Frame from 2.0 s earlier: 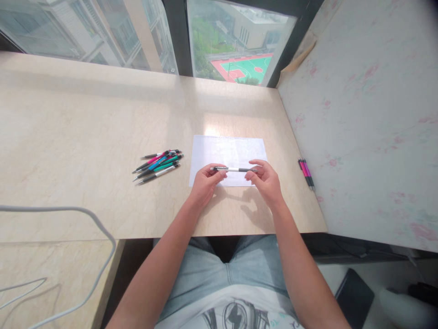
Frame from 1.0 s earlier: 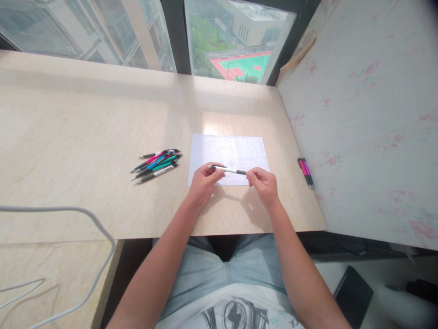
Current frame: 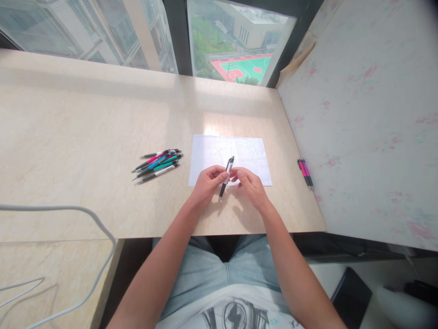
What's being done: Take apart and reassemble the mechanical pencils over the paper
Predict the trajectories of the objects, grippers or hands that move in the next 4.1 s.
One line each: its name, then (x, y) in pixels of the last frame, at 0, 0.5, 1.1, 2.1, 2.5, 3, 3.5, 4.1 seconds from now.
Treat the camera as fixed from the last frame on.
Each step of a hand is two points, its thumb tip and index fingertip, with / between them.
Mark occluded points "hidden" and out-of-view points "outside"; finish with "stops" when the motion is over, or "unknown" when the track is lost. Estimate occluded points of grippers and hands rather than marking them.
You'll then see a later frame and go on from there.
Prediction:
white pen with black grip: (226, 178) (266, 170) (268, 169) (268, 169) (269, 168) (271, 163) (272, 144) (267, 133)
right hand: (236, 174)/(227, 176) (284, 155)/(276, 166) (294, 156)/(283, 171) (293, 157)/(284, 170) (293, 156)/(284, 169) (282, 151)/(283, 144) (275, 135)/(270, 144) (254, 130)/(255, 137)

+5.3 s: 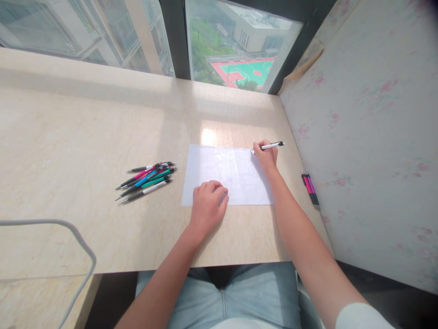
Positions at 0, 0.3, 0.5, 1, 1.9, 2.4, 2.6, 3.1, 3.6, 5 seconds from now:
white pen with black grip: (269, 146) (268, 146) (267, 147) (269, 147) (269, 149) (270, 149) (269, 150) (287, 162) (288, 183) (270, 186)
right hand: (255, 144)/(256, 151) (255, 144)/(256, 151) (254, 144)/(256, 151) (257, 144)/(258, 151) (258, 145)/(259, 154) (260, 144)/(260, 153) (260, 145)/(260, 153) (278, 150)/(275, 155) (281, 176)/(280, 172) (268, 179)/(275, 164)

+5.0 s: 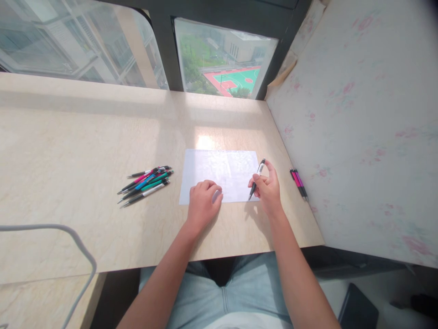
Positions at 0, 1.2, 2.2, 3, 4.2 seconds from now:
white pen with black grip: (257, 180) (295, 185) stops
white pen with black clicker: (146, 193) (146, 193) (146, 193) (146, 193) (197, 193)
left hand: (219, 195)/(221, 193) (220, 195)/(222, 193) (221, 195)/(222, 194) (193, 190)/(195, 185) (197, 194)/(191, 182)
right hand: (255, 174)/(262, 162) (299, 195)/(298, 194) (299, 195)/(298, 191) (263, 200)/(259, 195) (262, 200)/(255, 193)

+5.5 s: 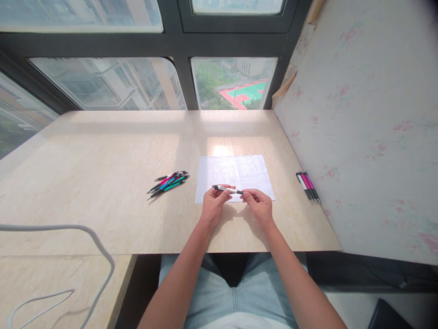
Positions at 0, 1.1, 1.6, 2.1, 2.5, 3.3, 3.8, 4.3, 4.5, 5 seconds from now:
right hand: (244, 193)/(241, 193) (254, 188)/(249, 203) (251, 192)/(248, 206) (245, 200)/(243, 209) (244, 197)/(242, 193) (247, 195)/(248, 191) (248, 194)/(248, 191) (248, 193)/(248, 194) (248, 193)/(248, 190) (247, 194)/(248, 190)

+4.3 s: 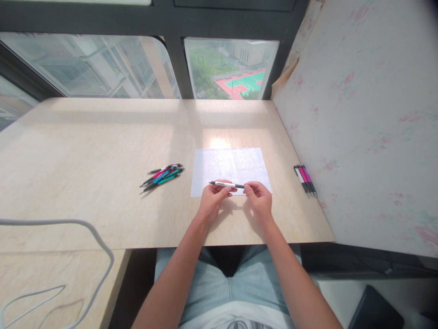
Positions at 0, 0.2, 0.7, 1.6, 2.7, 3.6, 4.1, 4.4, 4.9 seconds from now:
white pen with black clicker: (224, 185) (222, 183) (222, 182) (223, 183) (217, 180) (206, 179) stops
black pen grip section: hidden hidden hidden hidden (243, 184) (229, 174) (250, 173) (257, 170) (252, 169)
thin pen refill: hidden hidden hidden hidden (232, 182) (221, 176) stops
left hand: (232, 187)/(231, 184) (230, 185)/(228, 183) (228, 184)/(226, 182) (229, 185)/(227, 183) (223, 181)/(222, 180) (209, 180)/(209, 178) stops
right hand: (245, 187)/(245, 188) (245, 187)/(245, 183) (244, 188)/(245, 184) (246, 188)/(246, 184) (250, 186)/(249, 184) (236, 176)/(236, 174) (255, 177)/(257, 174) (261, 174)/(260, 174) (253, 174)/(255, 177)

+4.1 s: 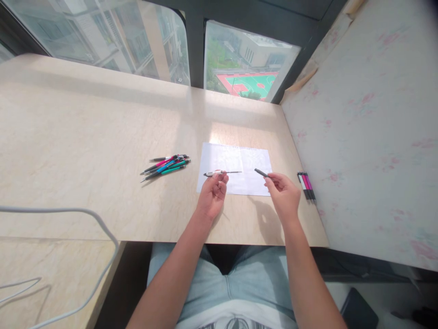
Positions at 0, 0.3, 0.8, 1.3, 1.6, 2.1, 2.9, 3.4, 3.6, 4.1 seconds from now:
white pen with black clicker: (216, 174) (216, 173) (217, 173) (218, 173) (219, 174) (225, 176) (218, 173) (221, 176) (226, 178) (221, 175)
thin pen refill: (233, 172) (233, 172) (235, 173) (236, 174) (237, 175) (244, 184) (238, 177) (242, 181) (245, 186) (254, 186)
left hand: (219, 174)/(219, 174) (220, 174)/(219, 173) (221, 175)/(221, 174) (223, 175)/(222, 174) (224, 175)/(223, 174) (235, 179)/(232, 178) (228, 175)/(225, 175) (231, 177)/(229, 176) (237, 180)/(234, 179) (229, 176)/(227, 176)
right hand: (268, 178)/(268, 176) (269, 176)/(268, 175) (260, 175)/(261, 178) (259, 175)/(261, 177) (256, 179)/(256, 174) (253, 189)/(249, 190) (260, 176)/(258, 179) (252, 187)/(249, 178) (250, 192)/(245, 189) (260, 196)/(257, 197)

